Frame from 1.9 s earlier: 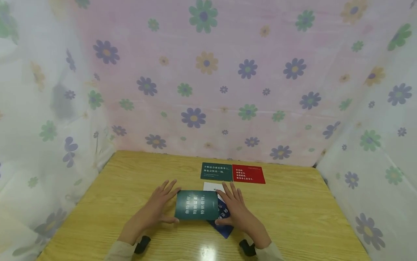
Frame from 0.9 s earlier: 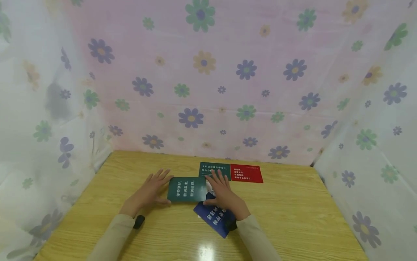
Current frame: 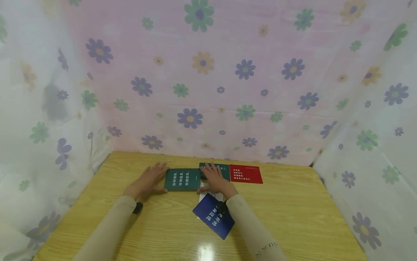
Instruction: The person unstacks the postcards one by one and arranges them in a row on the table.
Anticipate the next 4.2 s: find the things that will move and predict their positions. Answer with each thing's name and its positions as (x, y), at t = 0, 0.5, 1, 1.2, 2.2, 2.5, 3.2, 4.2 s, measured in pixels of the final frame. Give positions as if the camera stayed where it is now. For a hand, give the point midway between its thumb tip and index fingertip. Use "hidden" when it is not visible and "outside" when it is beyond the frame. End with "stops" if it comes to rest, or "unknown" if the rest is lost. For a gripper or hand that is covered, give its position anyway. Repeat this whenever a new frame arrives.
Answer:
green postcard with three lines of large white text: (182, 180) (182, 172) stops
blue postcard with white text: (214, 215) (214, 215) (214, 215) (214, 215) (214, 215) (214, 215) (214, 217) (212, 226)
left hand: (164, 179) (165, 170) (166, 168) (165, 168) (166, 169) (176, 180) (196, 211) (191, 222)

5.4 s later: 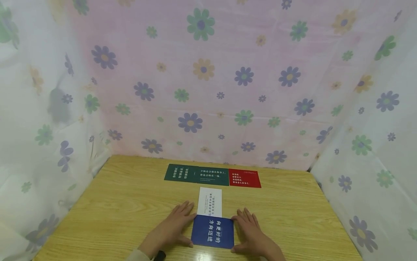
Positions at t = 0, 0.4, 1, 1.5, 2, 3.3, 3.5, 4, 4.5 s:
blue postcard with white text: (213, 231) (213, 231) (213, 232) (213, 232) (213, 235) (213, 234) (214, 231) (218, 229) (221, 225)
left hand: (192, 230) (193, 230) (193, 229) (193, 229) (193, 230) (191, 233) (192, 230) (196, 227) (199, 224)
right hand: (226, 236) (226, 234) (227, 236) (227, 237) (226, 238) (226, 236) (228, 234) (232, 230) (236, 227)

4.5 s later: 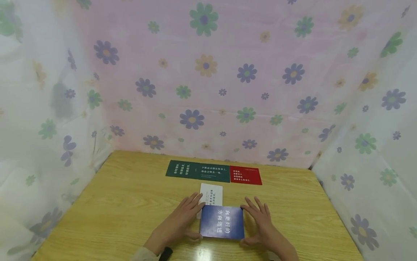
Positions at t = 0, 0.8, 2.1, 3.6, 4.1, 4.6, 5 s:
blue postcard with white text: (222, 222) (235, 213) (256, 197) (274, 182) (276, 181) stops
left hand: (200, 221) (213, 210) (237, 192) (256, 180) (259, 180) (260, 177) (259, 176)
right hand: (236, 224) (248, 216) (268, 201) (284, 184) (286, 183) (287, 180) (286, 179)

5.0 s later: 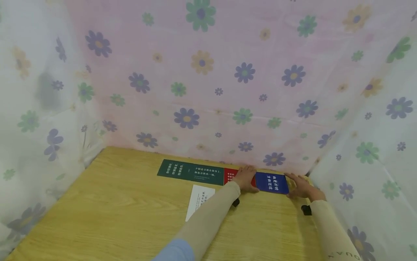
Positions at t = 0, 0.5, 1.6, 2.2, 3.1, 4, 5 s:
white postcard with dark text: (199, 201) (199, 201) (201, 206) (199, 212) (196, 223) stops
left hand: (254, 180) (248, 183) (199, 203) (189, 217) (181, 220) unknown
right hand: (282, 185) (276, 188) (198, 240) (205, 240) (209, 233) (214, 228) (213, 227)

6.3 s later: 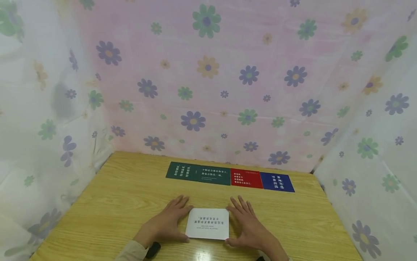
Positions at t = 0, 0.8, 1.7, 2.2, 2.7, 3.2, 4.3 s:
white postcard with dark text: (208, 223) (203, 222) (192, 215) (187, 213) (178, 209) (169, 199) (158, 179)
left hand: (188, 223) (184, 220) (172, 213) (167, 211) (159, 208) (150, 198) (140, 178)
right hand: (221, 224) (217, 224) (207, 217) (201, 215) (193, 209) (183, 200) (169, 180)

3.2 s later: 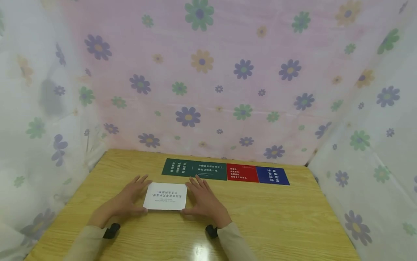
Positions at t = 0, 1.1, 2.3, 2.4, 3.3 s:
white postcard with dark text: (166, 196) (154, 177) (148, 164) stops
left hand: (146, 196) (135, 177) (129, 162) stops
right hand: (180, 197) (165, 177) unknown

